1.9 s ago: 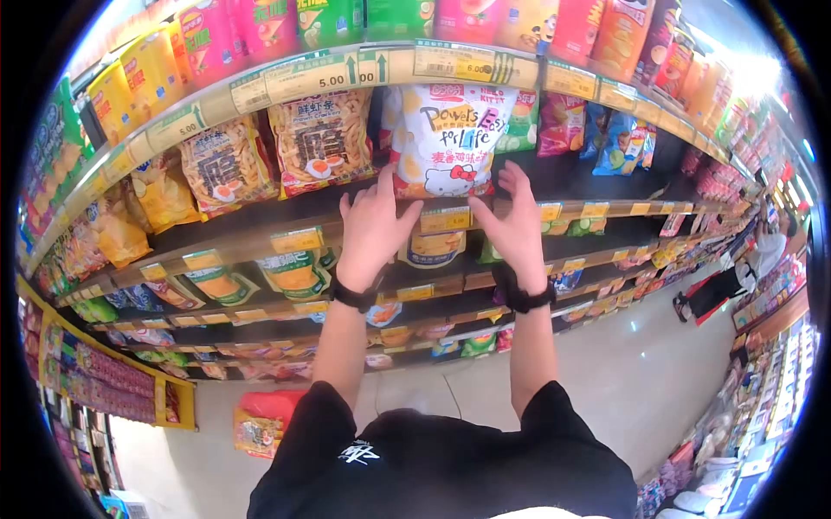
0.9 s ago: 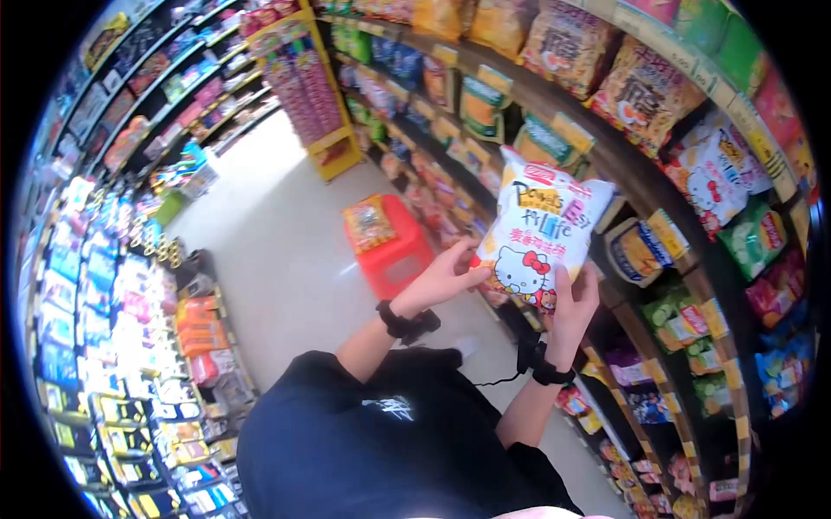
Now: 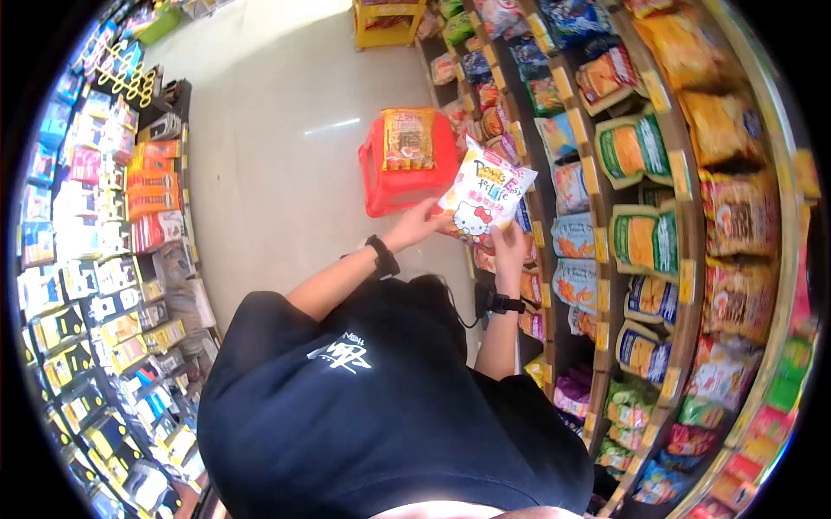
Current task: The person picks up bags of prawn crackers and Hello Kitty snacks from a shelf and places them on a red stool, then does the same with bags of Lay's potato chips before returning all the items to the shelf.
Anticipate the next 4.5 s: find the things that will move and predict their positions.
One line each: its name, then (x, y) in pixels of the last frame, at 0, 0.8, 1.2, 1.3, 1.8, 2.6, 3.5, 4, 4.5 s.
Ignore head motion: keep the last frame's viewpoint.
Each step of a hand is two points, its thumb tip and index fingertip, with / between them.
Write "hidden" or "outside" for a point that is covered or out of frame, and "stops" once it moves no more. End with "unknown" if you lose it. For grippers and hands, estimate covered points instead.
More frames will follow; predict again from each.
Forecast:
white Hello Kitty snack bag: (486, 192) (457, 141) (446, 152) (446, 153) (450, 147) stops
white Hello Kitty snack bag: (722, 374) (722, 374) (722, 374) (722, 374) (722, 374) (722, 374) (722, 374) (721, 381) (708, 404)
left hand: (450, 213)/(444, 202) (435, 160)/(427, 162) (393, 165)/(391, 166) (387, 163)/(386, 165) (380, 190)/(383, 189) (485, 254)/(488, 252) (707, 375)/(716, 367) (713, 389)/(722, 364) (705, 411)/(712, 385)
right hand: (493, 223)/(502, 213) (471, 155)/(472, 149) (461, 166)/(462, 159) (463, 170)/(465, 164) (477, 231)/(478, 230) (500, 363)/(498, 359) (652, 438)/(667, 441) (687, 393)/(698, 397) (684, 426)/(695, 423)

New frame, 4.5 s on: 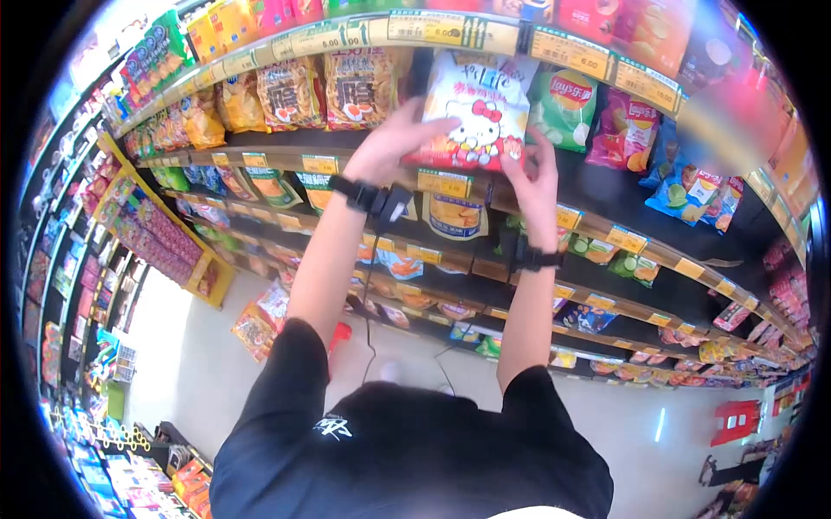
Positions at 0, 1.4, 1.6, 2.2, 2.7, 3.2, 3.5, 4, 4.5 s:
white Hello Kitty snack bag: (475, 112) (256, 342) (254, 323) (253, 290) (264, 295) stops
left hand: (455, 122)/(447, 109) (260, 366)/(261, 355) (253, 341)/(258, 334) (260, 302)/(260, 301) (278, 320)/(276, 325) (271, 330)/(268, 335) (271, 325)/(275, 332) (324, 286)/(325, 293) (348, 180)/(351, 168)
right hand: (502, 156)/(530, 129) (270, 329)/(275, 319) (272, 314)/(278, 307) (271, 293)/(275, 290) (269, 290)/(278, 291) (274, 284)/(282, 283) (286, 284)/(291, 283) (360, 281)/(368, 275) (512, 371)/(520, 363)

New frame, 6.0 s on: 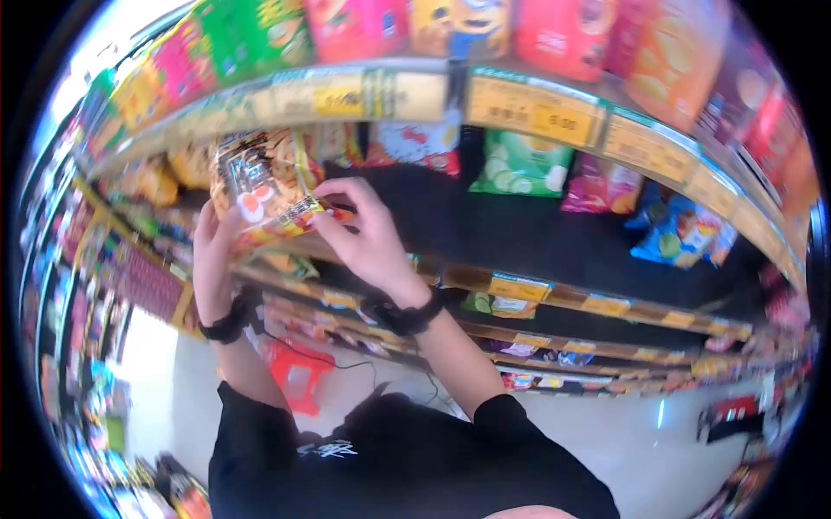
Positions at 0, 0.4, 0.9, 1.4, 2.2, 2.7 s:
orange prawn cracker bag: (264, 179) (230, 311) (224, 388) (219, 384) (234, 370) (217, 378)
left hand: (231, 208)/(232, 192) (241, 364)/(227, 335) (238, 412)/(237, 400) (227, 398)/(227, 395) (244, 392)/(238, 384) (259, 370)/(257, 367)
right hand: (320, 215)/(321, 196) (292, 334)/(296, 304) (260, 395)/(265, 375) (234, 378)/(241, 372) (253, 401)/(257, 388) (334, 407)/(339, 395)

